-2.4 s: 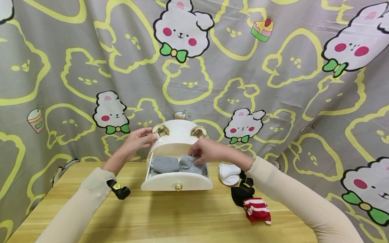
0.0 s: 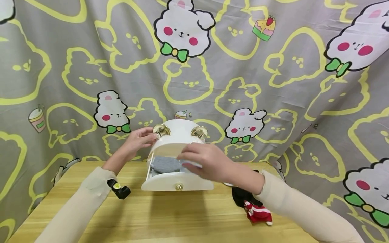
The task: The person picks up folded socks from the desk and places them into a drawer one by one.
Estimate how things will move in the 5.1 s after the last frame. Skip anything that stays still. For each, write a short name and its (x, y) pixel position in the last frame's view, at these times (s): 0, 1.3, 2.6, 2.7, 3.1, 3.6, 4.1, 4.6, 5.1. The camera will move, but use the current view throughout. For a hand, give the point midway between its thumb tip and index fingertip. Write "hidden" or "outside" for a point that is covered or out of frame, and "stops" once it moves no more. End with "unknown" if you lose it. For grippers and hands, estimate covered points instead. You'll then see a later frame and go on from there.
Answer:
white arched flip-down compartment with gold knob: (178, 182) (177, 182) (178, 170) (178, 169) (178, 162) (178, 158) (178, 156) stops
right hand: (180, 164) (174, 193) (176, 181) (175, 179) (175, 171) (176, 165) (176, 162) (176, 159) (175, 159)

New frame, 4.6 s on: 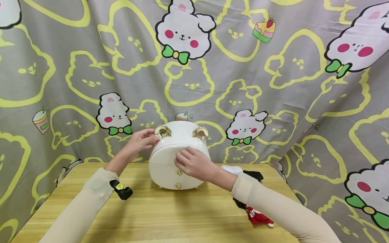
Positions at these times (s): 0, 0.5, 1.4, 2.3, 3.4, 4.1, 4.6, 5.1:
white rectangular drawer with gold knob: (179, 172) (179, 172) (179, 172) (179, 171) (180, 174) (179, 179) (179, 183) (179, 187)
right hand: (177, 160) (176, 160) (173, 175) (174, 177) (175, 179) (175, 191) (175, 199) (174, 205)

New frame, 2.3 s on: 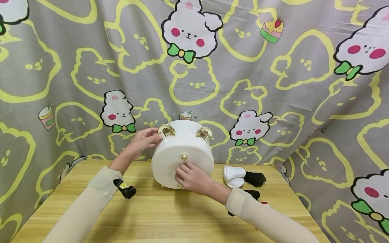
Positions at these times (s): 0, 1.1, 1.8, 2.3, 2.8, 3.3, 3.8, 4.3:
white rectangular drawer with gold knob: (183, 171) (183, 173) (182, 179) (183, 183) (182, 187) stops
right hand: (177, 176) (178, 178) (178, 191) (178, 199) (177, 205) (178, 211) (178, 212) (175, 214)

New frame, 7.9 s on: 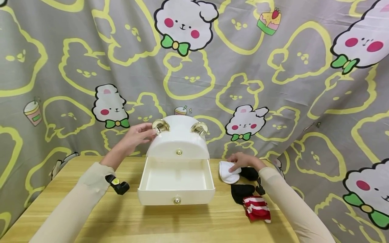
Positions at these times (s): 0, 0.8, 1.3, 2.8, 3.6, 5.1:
folded white socks: (229, 172) (228, 172) (229, 172) (231, 154) (222, 143) (182, 173)
right hand: (229, 168) (228, 169) (229, 169) (232, 148) (222, 135) (184, 165)

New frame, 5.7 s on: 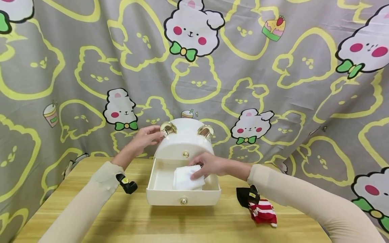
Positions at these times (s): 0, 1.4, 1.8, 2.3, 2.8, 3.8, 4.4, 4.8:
folded white socks: (188, 178) (180, 179) (171, 179) (168, 179) stops
right hand: (190, 177) (183, 179) (174, 178) (171, 175) (169, 173) (171, 174) (172, 172) (176, 171)

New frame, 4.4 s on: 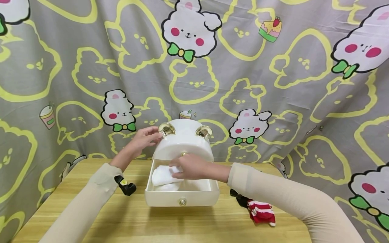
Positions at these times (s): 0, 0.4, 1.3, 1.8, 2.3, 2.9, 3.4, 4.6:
red and white striped socks: (262, 213) (262, 213) (262, 213) (262, 213) (261, 210) (259, 209) (259, 208) (248, 181)
right hand: (171, 173) (175, 172) (236, 176) (258, 199) (262, 207) (261, 209) (260, 208) (247, 180)

